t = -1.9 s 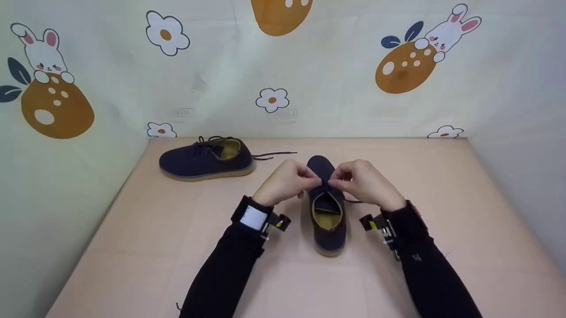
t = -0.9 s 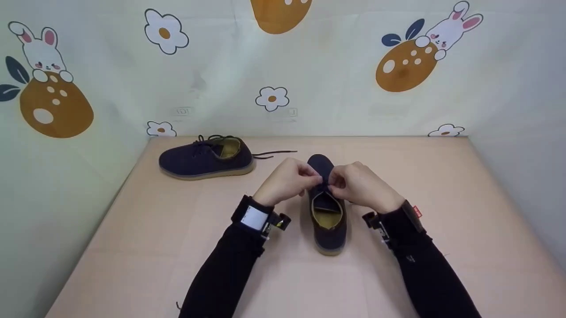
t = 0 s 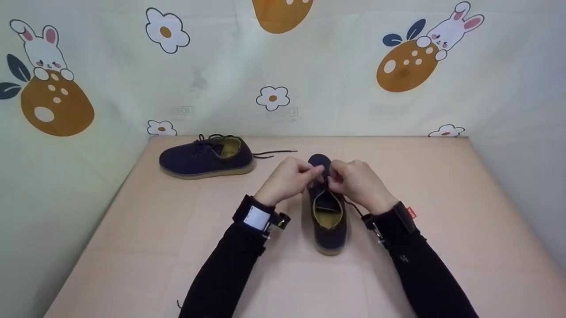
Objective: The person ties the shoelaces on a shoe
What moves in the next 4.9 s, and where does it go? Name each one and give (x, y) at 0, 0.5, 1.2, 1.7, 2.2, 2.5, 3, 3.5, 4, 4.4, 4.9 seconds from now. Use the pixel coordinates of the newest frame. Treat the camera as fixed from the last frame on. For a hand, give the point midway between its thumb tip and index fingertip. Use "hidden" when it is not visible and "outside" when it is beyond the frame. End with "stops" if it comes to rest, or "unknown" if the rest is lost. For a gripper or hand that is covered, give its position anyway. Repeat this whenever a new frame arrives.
left hand: (318, 178) (318, 181) (318, 183) (314, 182) (311, 191) (309, 191) (312, 188) (291, 180) (288, 187) (299, 188) (286, 191)
right hand: (330, 183) (324, 182) (325, 184) (322, 187) (329, 189) (341, 190) (337, 195) (349, 190) (359, 193) (345, 188) (363, 185)

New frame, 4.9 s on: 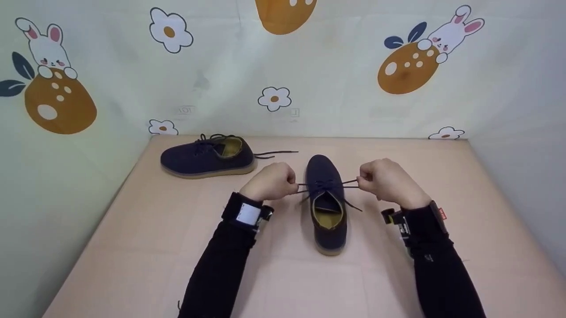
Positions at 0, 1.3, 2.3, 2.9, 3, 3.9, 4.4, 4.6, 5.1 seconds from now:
left hand: (287, 191) (287, 183) (293, 184) (291, 192) (289, 193) (281, 201) (283, 196) (297, 206) (312, 212)
right hand: (363, 186) (362, 190) (353, 192) (361, 196) (362, 199) (363, 206) (361, 189) (354, 196) (333, 207)

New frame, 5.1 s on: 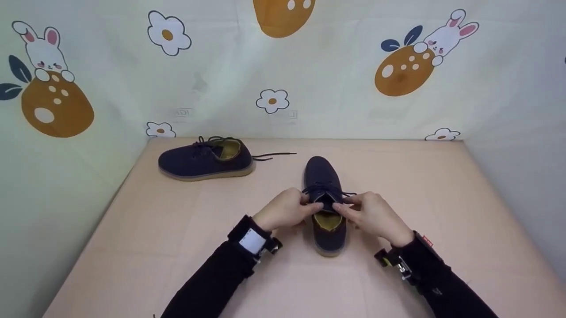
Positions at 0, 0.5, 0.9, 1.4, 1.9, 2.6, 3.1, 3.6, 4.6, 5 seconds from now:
navy lace-up shoe: (325, 207) (351, 185) (391, 175) (406, 175) stops
navy lace-up shoe: (206, 160) (206, 160) (206, 160) (206, 160) (206, 160) (206, 161) (205, 160) (214, 162) (337, 208) (337, 208)
left hand: (310, 214) (335, 194) (377, 181) (397, 176) (388, 169) (228, 140) (213, 165) (206, 161) (319, 207) (324, 198)
right hand: (332, 209) (359, 193) (399, 175) (415, 171) (420, 168) (405, 167) (393, 172) (387, 170) (353, 208) (355, 196)

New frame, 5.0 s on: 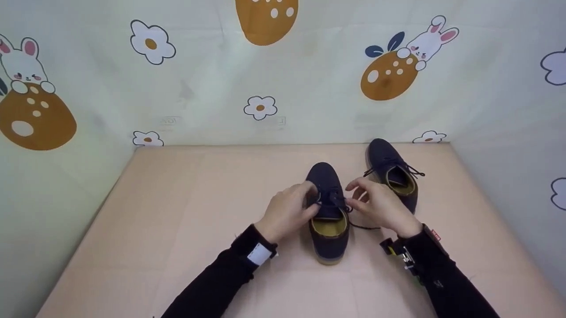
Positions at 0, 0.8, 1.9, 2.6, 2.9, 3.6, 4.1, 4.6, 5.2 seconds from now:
left hand: (313, 204) (290, 172) (265, 165) (321, 207) (313, 209) (286, 218) (275, 213) (310, 168) (352, 182)
right hand: (344, 201) (352, 185) (380, 184) (348, 207) (338, 206) (357, 199) (368, 201) (383, 194) (394, 192)

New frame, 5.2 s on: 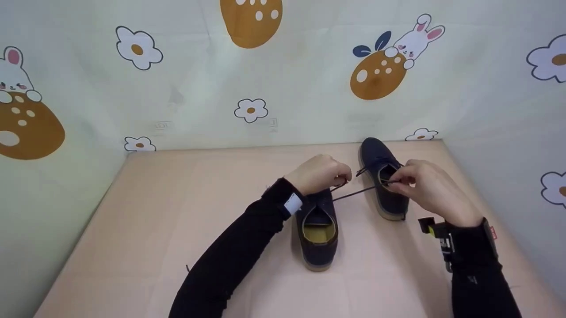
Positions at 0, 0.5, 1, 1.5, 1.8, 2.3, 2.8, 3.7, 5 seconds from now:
left hand: (344, 183) (332, 181) (300, 177) (288, 181) (308, 191) (308, 197) (303, 197) (295, 193) (304, 199)
right hand: (385, 191) (393, 181) (362, 154) (292, 143) (328, 188) (337, 199) (358, 176) (371, 168) (344, 192)

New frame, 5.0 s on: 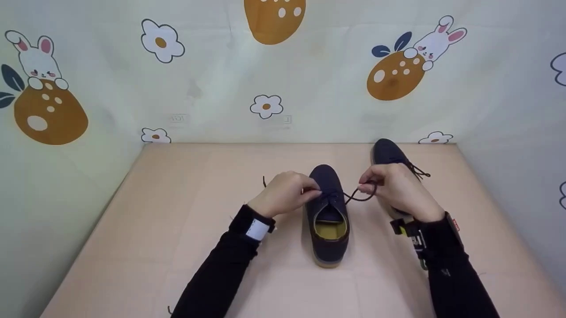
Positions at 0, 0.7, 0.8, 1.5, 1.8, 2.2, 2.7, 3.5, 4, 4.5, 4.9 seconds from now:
left hand: (317, 196) (318, 196) (318, 196) (325, 190) (326, 191) (324, 192) (320, 191) (317, 189) (316, 193) (307, 199) (295, 211)
right hand: (357, 190) (361, 176) (362, 172) (358, 177) (351, 179) (338, 203) (341, 199) (386, 183) (343, 201) (360, 199) (371, 205)

